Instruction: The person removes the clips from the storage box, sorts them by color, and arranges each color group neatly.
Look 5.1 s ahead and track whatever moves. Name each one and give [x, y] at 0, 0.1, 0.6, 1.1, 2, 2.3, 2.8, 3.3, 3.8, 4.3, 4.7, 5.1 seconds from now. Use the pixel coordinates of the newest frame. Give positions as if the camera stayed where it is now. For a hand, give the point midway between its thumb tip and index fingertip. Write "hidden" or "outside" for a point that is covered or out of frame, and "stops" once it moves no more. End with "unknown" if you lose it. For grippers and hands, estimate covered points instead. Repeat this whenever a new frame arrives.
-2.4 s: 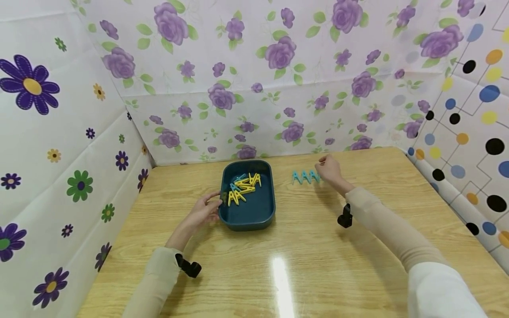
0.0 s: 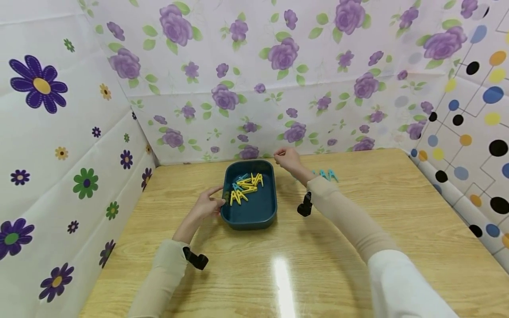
blue plastic clip: [242, 178] [242, 178] [242, 178] [242, 178] [240, 179] [243, 183] [245, 185] [245, 183] [242, 178] [246, 170] [250, 170] [245, 175]
right hand: [271, 156] [268, 157] [251, 167] [244, 172] [242, 178] [248, 182] [247, 185] [247, 184] [244, 179] [247, 175] [251, 173] [247, 177]

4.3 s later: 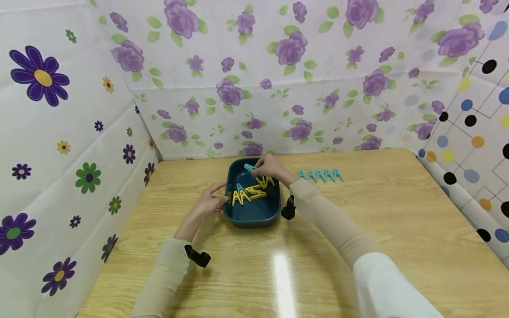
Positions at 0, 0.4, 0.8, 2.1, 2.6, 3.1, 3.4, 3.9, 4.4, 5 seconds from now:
blue plastic clip: [250, 168] [254, 168] [249, 173] [260, 171] [268, 170] [277, 167] [279, 168] [283, 172] [289, 176] [301, 174]
right hand: [251, 173] [255, 171] [251, 174] [261, 173] [267, 173] [274, 171] [277, 172] [282, 176] [288, 178] [299, 178]

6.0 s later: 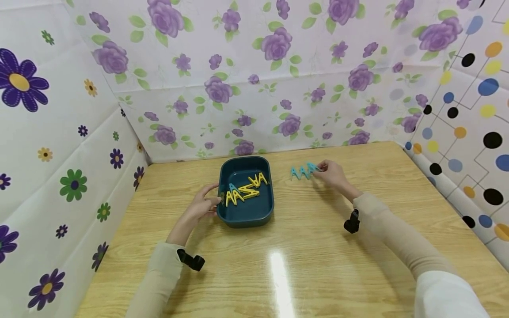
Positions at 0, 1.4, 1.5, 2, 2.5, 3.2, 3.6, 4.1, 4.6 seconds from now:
blue plastic clip: [313, 166] [335, 162] [336, 163] [337, 166] [335, 167] [335, 168] [335, 168] hidden hidden
right hand: [311, 170] [331, 167] [331, 169] [334, 171] [333, 171] [334, 170] [336, 168] [330, 159] [318, 157]

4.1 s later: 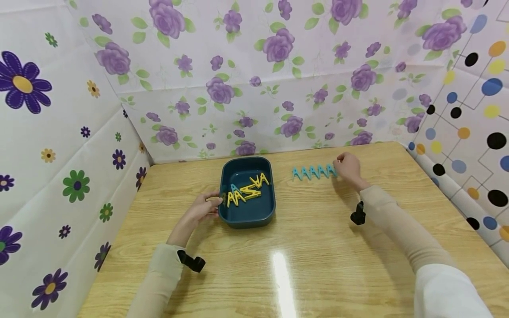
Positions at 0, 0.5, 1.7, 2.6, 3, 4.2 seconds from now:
right hand: [332, 160] [320, 157] [294, 163] [281, 166] [273, 163] [244, 182]

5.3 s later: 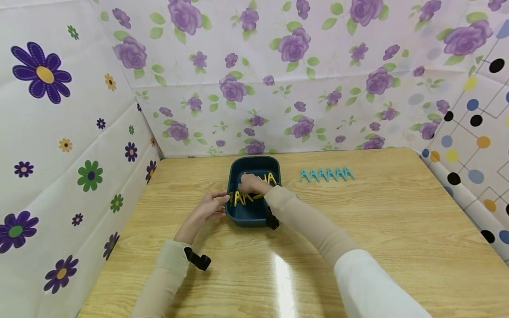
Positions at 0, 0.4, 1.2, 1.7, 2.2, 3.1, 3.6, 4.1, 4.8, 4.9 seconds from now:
blue plastic clip: [240, 187] [239, 191] [242, 199] [241, 195] [245, 184] [253, 174] [258, 171] [265, 169] [274, 165] [276, 165]
right hand: [239, 186] [239, 192] [246, 199] [243, 199] [248, 190] [254, 177] [258, 173] [265, 171] [275, 167] [276, 167]

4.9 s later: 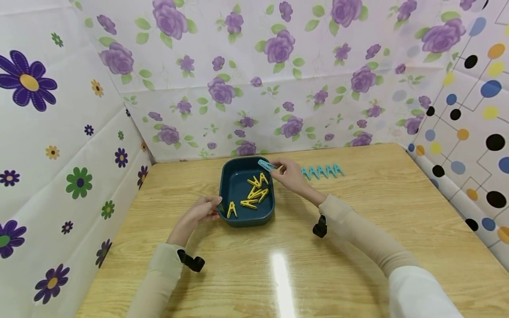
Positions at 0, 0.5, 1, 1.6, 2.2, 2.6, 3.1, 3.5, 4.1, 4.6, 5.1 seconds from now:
blue plastic clip: [266, 165] [279, 164] [291, 161] [309, 160] [324, 161] [332, 161] [343, 163] [347, 165] stops
right hand: [267, 167] [279, 166] [291, 163] [308, 161] [322, 164] [329, 165] [338, 168] [341, 171] [342, 172] [344, 173] [347, 172]

